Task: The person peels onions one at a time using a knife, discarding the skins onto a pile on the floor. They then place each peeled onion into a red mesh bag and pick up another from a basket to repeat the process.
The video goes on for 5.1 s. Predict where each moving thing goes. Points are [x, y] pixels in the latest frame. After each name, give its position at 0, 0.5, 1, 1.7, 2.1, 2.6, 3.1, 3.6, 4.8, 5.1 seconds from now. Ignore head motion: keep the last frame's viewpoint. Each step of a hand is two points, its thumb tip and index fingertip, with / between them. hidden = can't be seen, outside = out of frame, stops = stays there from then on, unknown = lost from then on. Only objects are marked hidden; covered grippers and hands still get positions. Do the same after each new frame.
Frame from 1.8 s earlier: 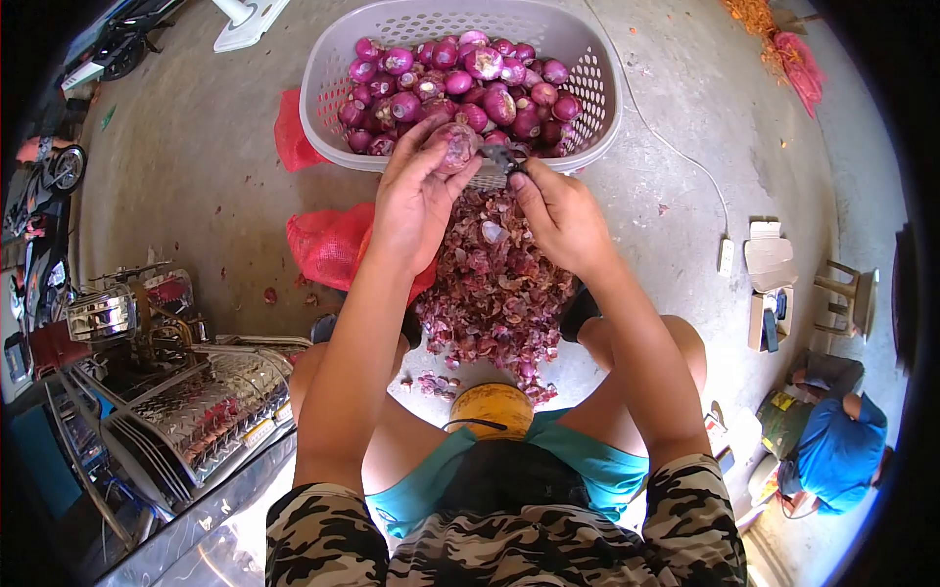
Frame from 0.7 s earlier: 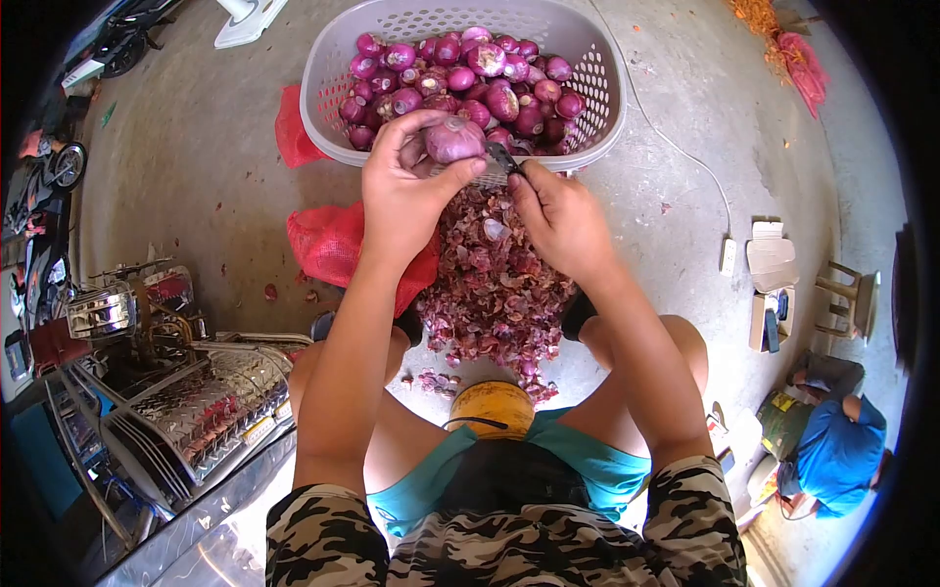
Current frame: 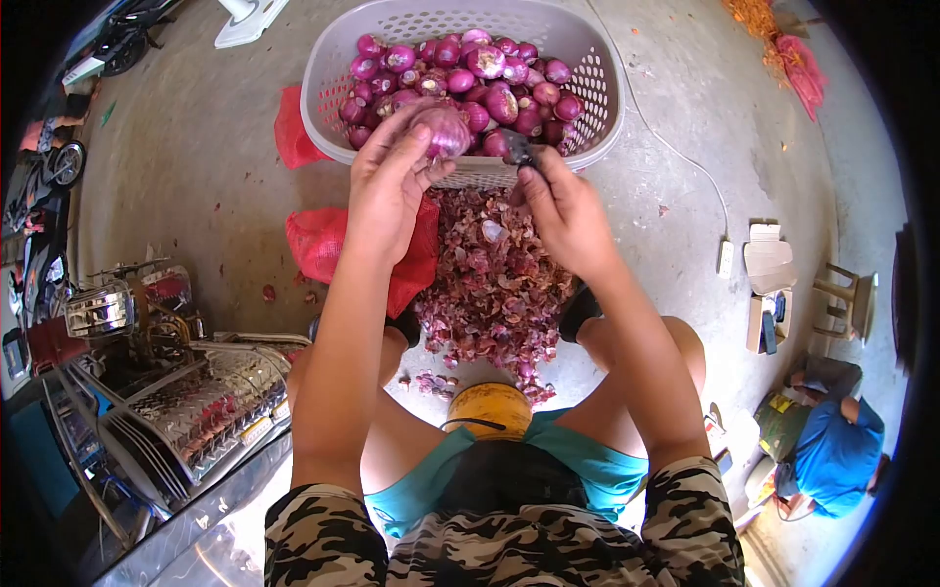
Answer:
red onion: [441, 132] [476, 171] [473, 171] [482, 179] [484, 182] [484, 185] [484, 177] [483, 180] [449, 145] [468, 168]
small knife with dark handle: [519, 151] [521, 162] [524, 159] [529, 173] [523, 170] [520, 173] [524, 165] [513, 169] [507, 156] [518, 159]
left hand: [424, 129]/[428, 102] [457, 148]/[480, 129] [452, 147]/[480, 131] [459, 150]/[492, 139] [460, 152]/[496, 147] [463, 155]/[496, 149] [458, 150]/[489, 137] [463, 152]/[493, 139] [411, 126]/[442, 117] [429, 129]/[477, 133]
right hand: [521, 178]/[523, 174] [508, 182]/[526, 178] [508, 180]/[525, 172] [510, 195]/[536, 190] [506, 188]/[538, 182] [501, 191]/[534, 187] [508, 186]/[530, 180] [496, 183]/[526, 186] [510, 179]/[522, 171] [509, 181]/[525, 175]

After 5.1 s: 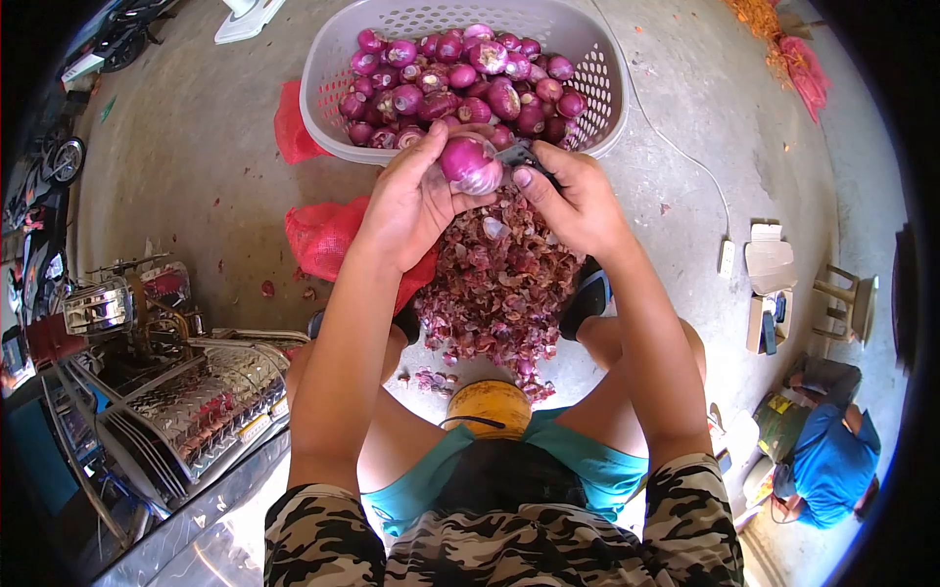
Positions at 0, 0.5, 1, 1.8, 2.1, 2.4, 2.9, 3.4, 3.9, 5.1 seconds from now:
small knife with dark handle: [521, 156] [521, 168] [528, 165] [499, 196] [521, 162] [490, 190] [520, 150] [488, 181] [511, 157] [517, 133]
left hand: [431, 124]/[479, 129] [443, 128]/[492, 140] [444, 131]/[492, 144] [419, 119]/[466, 130] [432, 126]/[470, 135] [420, 121]/[463, 129] [429, 122]/[459, 126] [437, 132]/[465, 130] [447, 127]/[457, 138] [435, 133]/[454, 121]
right hand: [511, 178]/[528, 172] [506, 188]/[535, 184] [514, 189]/[538, 183] [490, 217]/[508, 198] [501, 186]/[529, 167] [482, 206]/[509, 196] [504, 170]/[520, 162] [483, 192]/[514, 187] [494, 177]/[525, 162] [517, 153]/[528, 144]

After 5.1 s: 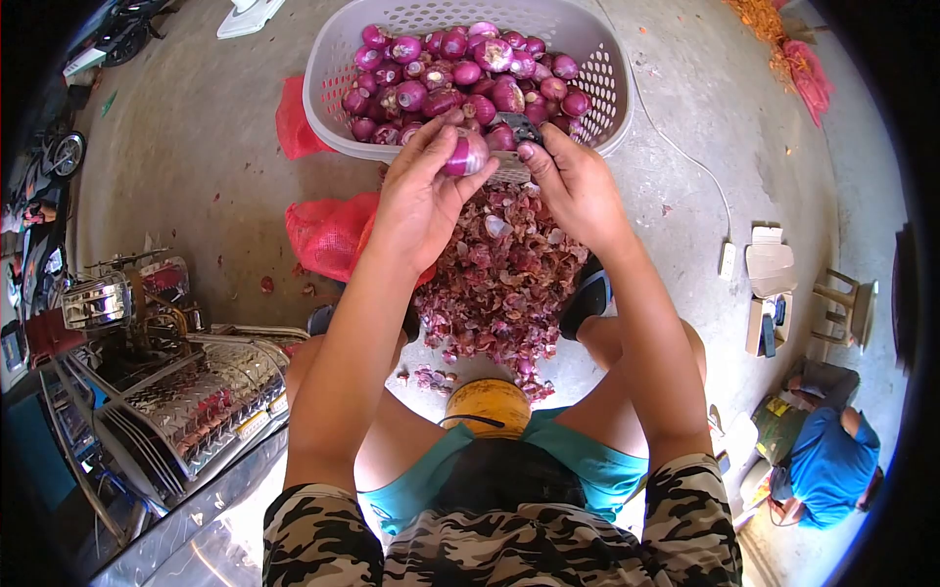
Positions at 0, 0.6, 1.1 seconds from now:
left hand: [441, 129]/[460, 117] [486, 158]/[460, 126] [497, 170]/[475, 138]

